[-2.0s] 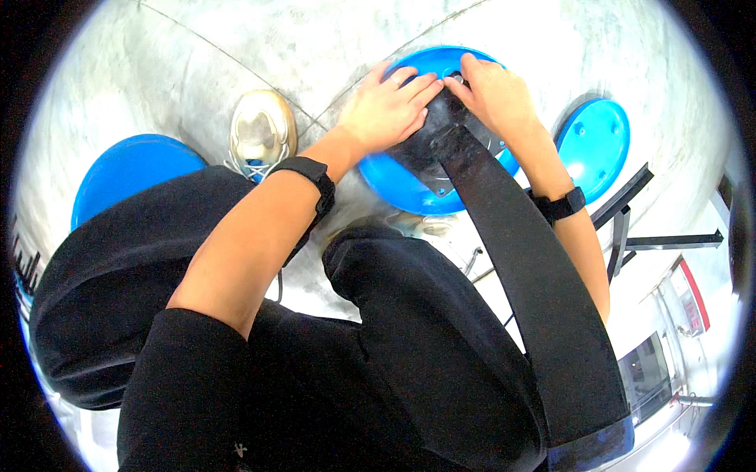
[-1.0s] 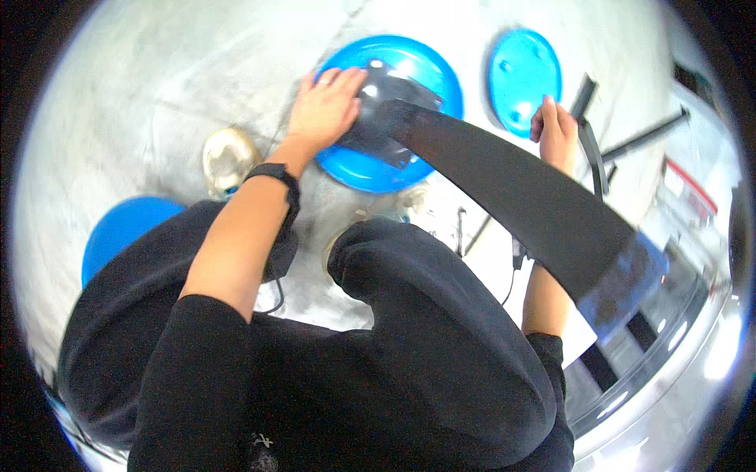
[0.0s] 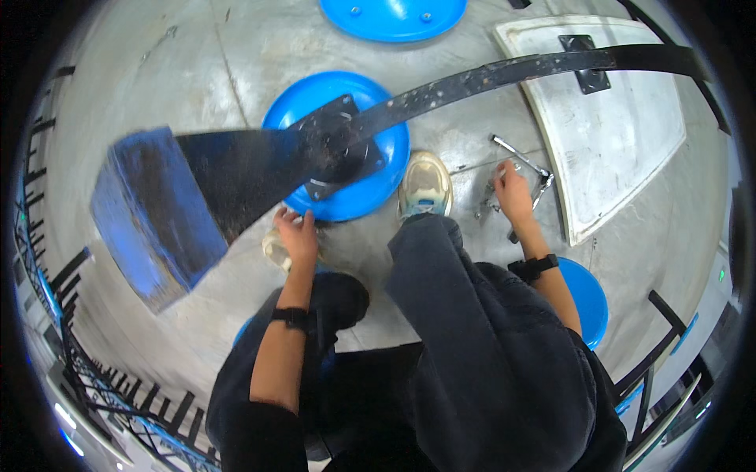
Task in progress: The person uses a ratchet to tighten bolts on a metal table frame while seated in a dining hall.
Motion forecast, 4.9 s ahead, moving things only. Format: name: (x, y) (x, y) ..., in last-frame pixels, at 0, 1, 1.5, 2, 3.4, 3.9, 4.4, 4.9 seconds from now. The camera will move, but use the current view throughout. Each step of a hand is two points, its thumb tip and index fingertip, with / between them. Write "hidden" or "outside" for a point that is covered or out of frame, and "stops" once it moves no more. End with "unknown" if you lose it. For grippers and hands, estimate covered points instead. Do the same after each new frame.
small silver bolt: (499, 173) (398, 143) (384, 159) (383, 162) (386, 163) (389, 166) (381, 165) (390, 155)
left hand: (308, 219)/(283, 212) (310, 214)/(288, 199) (313, 215)/(291, 199) (315, 215)/(293, 200) (361, 221)/(358, 194) (312, 230)/(294, 209) (343, 225)/(339, 197) (330, 208)/(300, 191)
right hand: (491, 181)/(495, 179) (400, 145)/(404, 142) (387, 160)/(388, 156) (386, 158)/(391, 156) (393, 167)/(394, 157) (394, 173)/(393, 162) (386, 169)/(384, 158) (395, 157)/(398, 149)

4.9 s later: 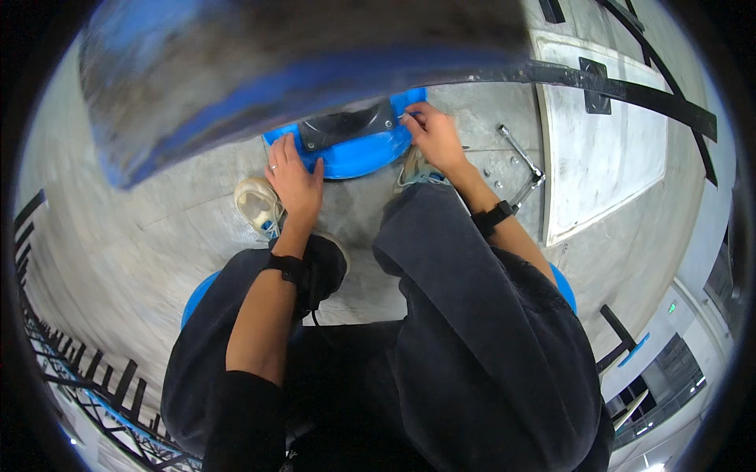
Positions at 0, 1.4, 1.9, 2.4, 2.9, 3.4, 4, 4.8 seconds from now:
left hand: (323, 160)/(296, 134) (303, 175)/(294, 144) (315, 183)/(313, 148) stops
right hand: (407, 120)/(411, 114) (392, 130)/(394, 122) (391, 130)/(399, 122) stops

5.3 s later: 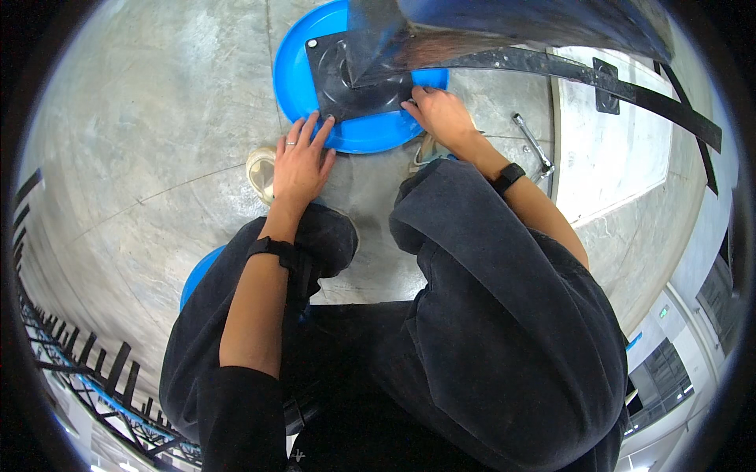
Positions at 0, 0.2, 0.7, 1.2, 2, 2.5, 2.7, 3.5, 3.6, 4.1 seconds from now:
small silver bolt: hidden hidden hidden hidden hidden hidden hidden (486, 154) (427, 138) (341, 117)
right hand: (407, 106)/(421, 102) (404, 105)/(422, 103) (401, 105)/(417, 100) (406, 107)/(419, 101) (404, 99)/(417, 109) (399, 112)/(400, 114) (419, 104)/(423, 109) (483, 147)/(485, 148) (431, 143)/(434, 141) (341, 119)/(352, 120)

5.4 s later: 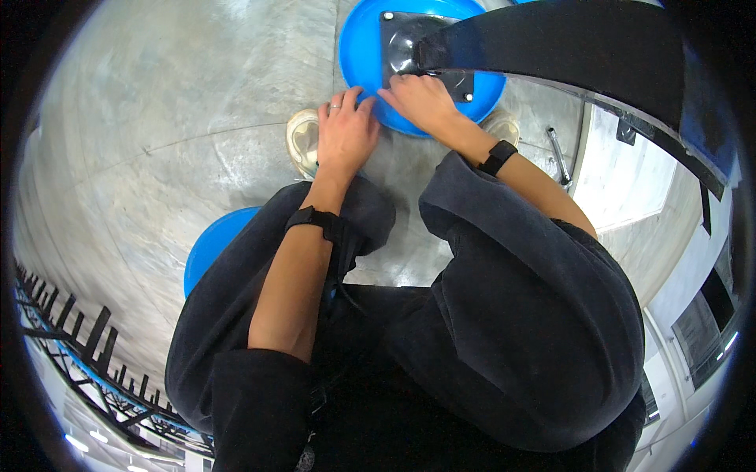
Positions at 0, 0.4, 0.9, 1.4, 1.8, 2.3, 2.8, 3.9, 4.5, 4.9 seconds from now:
small silver bolt: (387, 91) (388, 92) (385, 93) (389, 90) (388, 90) (379, 78) (376, 75) (362, 91) hidden hidden
small silver bolt: hidden hidden hidden hidden hidden hidden hidden (512, 177) (561, 116) (486, 15)
left hand: (372, 119)/(372, 99) (371, 119)/(370, 97) (370, 120)/(369, 98) (370, 119)/(369, 99) (370, 118)/(367, 97) (365, 120)/(361, 101) (356, 120)/(354, 101) (379, 97)/(371, 88) (365, 104)/(368, 102) (364, 105)/(367, 100)
right hand: (382, 95)/(401, 93) (386, 99)/(398, 85) (383, 98)/(399, 90) (383, 98)/(400, 89) (386, 100)/(402, 94) (372, 100)/(386, 93) (376, 105)/(380, 105) (525, 176)/(521, 173) (572, 127)/(559, 115) (483, 17)/(477, 8)

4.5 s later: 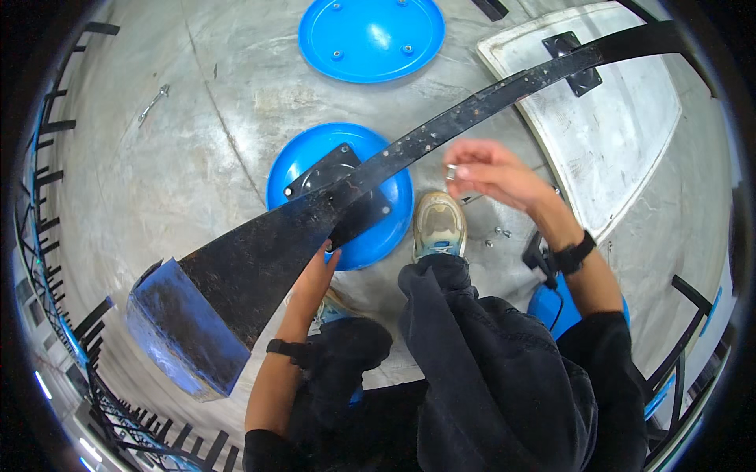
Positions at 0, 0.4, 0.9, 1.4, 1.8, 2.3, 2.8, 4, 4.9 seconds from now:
small silver bolt: (451, 172) (346, 131) (371, 147) (390, 128) (395, 120) stops
left hand: (327, 253)/(329, 249) (328, 253)/(329, 247) (330, 283)/(318, 264) (352, 273)/(340, 243) stops
right hand: (468, 175)/(452, 170) (341, 133)/(333, 126) (356, 145)/(351, 145) (368, 142)/(367, 139) (370, 136)/(365, 131) (365, 138)/(364, 133) stops

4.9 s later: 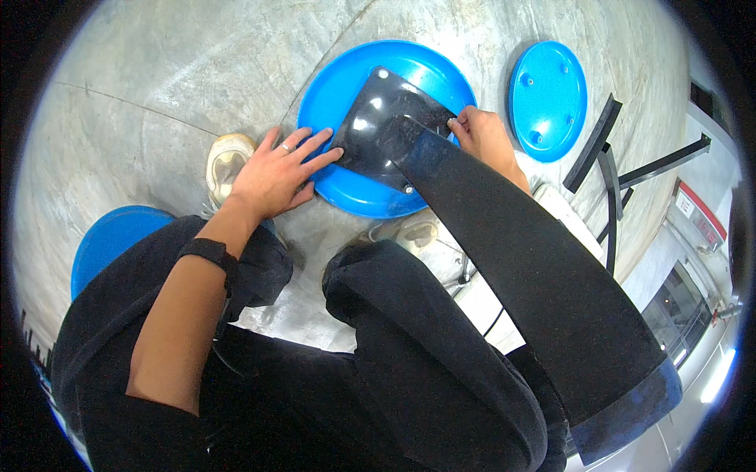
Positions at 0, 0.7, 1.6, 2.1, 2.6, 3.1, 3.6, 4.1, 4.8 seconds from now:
ratchet wrench with extension bar: (463, 278) (463, 278) (463, 278) (455, 271) (484, 296) (465, 261) (469, 262) (465, 247) (459, 249)
small silver bolt: (452, 122) (452, 121) (422, 81) (404, 62) stops
left hand: (307, 186)/(337, 151) (310, 187)/(338, 152) (291, 168)/(305, 142) (311, 195)/(307, 189) (394, 255)/(421, 237) (461, 248)/(458, 241) (471, 253)/(465, 248) (460, 240)/(460, 234) (458, 233)/(457, 231)
right hand: (453, 125)/(462, 126) (451, 131)/(465, 129) (520, 216)/(516, 212) (432, 271)/(435, 273) (475, 302)/(468, 303) (464, 267)/(473, 263) (468, 274)/(469, 269) (445, 272)/(437, 270) (448, 262)/(450, 266)

